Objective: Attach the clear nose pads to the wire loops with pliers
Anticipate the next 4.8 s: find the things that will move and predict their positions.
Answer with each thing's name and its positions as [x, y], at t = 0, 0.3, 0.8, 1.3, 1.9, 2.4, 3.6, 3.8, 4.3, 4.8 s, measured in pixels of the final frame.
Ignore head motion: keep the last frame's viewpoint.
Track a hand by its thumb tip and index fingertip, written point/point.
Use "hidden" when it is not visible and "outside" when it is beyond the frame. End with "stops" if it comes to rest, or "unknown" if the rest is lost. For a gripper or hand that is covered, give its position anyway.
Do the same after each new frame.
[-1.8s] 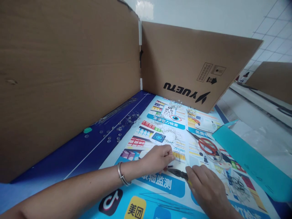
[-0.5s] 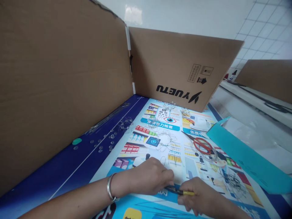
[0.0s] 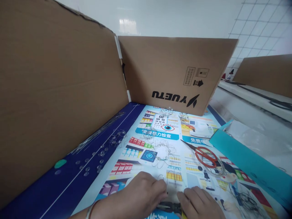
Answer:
yellow-handled needle-nose pliers: [183, 210] [184, 201] [186, 188] [188, 173] [176, 192] [178, 206] [185, 180] [185, 180] [186, 180] [190, 168]
short bent wire piece: [172, 184] [172, 184] [152, 174] [154, 162] [160, 179] [167, 180] [169, 169] [171, 172] [171, 171] [152, 139]
left hand: [164, 193]/[161, 195] [164, 194]/[161, 197] [154, 162]/[151, 169] [148, 152]/[149, 160] [156, 167]/[158, 177] [161, 175]/[162, 184] [167, 166]/[167, 169] [168, 170]/[170, 173] [168, 169]/[169, 171] [149, 137]/[151, 139]

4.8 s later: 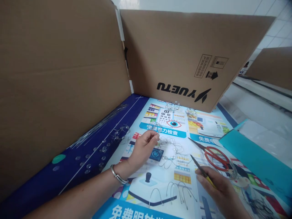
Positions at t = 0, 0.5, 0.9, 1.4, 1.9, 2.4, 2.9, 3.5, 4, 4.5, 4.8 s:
yellow-handled needle-nose pliers: [203, 172] [196, 154] stops
short bent wire piece: [160, 137] [156, 137] [156, 137] [164, 144] [170, 155] [162, 140] [161, 139] [161, 140] [162, 142] [164, 144] [164, 145]
left hand: [158, 135]/[159, 138] [152, 132]/[154, 137] [152, 132]/[155, 136] [161, 142]/[163, 144] [165, 157]/[172, 158] [157, 141]/[160, 140] [155, 140]/[159, 139] [155, 140]/[159, 140] [155, 143]/[160, 144] [157, 145]/[162, 147] [157, 145]/[162, 147]
right hand: [199, 178]/[196, 174] [192, 156]/[192, 151] stops

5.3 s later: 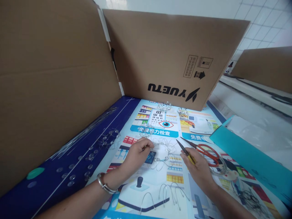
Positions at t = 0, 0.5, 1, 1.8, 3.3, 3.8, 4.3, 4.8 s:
short bent wire piece: [155, 146] [159, 152] hidden hidden hidden hidden hidden hidden
wire ring with loops and clear beads: [162, 153] [162, 153] [164, 154] [163, 154] [161, 156] [161, 160] stops
left hand: [149, 147]/[153, 149] [154, 154]/[159, 154] [157, 161]/[162, 161] [156, 160]/[163, 162] [146, 152]/[153, 159] [147, 151]/[152, 158] [146, 145]/[151, 147] [146, 152]/[144, 157]

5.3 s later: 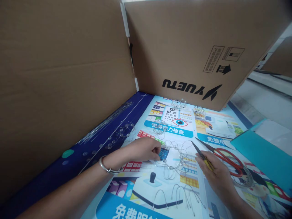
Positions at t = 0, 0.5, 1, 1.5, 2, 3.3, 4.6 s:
yellow-handled needle-nose pliers: [202, 156] [202, 157] [202, 157] [201, 156] [201, 156] [198, 156] [191, 149]
left hand: [159, 158]/[158, 156] [160, 151]/[161, 154] [161, 149]/[163, 151] [158, 153]/[158, 155] [159, 150]/[158, 153] [160, 143]/[161, 146] [161, 144]/[162, 147]
right hand: [198, 159]/[198, 155] [198, 159]/[197, 155] [198, 159]/[197, 154] [198, 160]/[197, 155] [198, 160]/[197, 155] [196, 161]/[196, 156] [200, 152]/[194, 148]

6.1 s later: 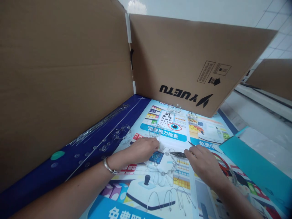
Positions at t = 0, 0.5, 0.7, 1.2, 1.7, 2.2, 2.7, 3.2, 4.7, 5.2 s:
left hand: [156, 148]/[155, 150] [156, 149]/[155, 151] [157, 149]/[154, 151] [157, 149]/[155, 151] [157, 149]/[155, 151] [158, 150]/[156, 152] [166, 152]/[169, 151] [168, 151]/[169, 154] [166, 153]/[167, 155] [165, 152]/[166, 155]

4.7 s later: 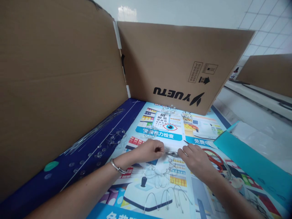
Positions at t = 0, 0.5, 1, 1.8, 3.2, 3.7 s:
left hand: [162, 153]/[162, 156] [160, 153]/[161, 155] [161, 152]/[162, 153] [166, 155]/[167, 157] [167, 159]/[166, 156] [166, 152]/[164, 151]

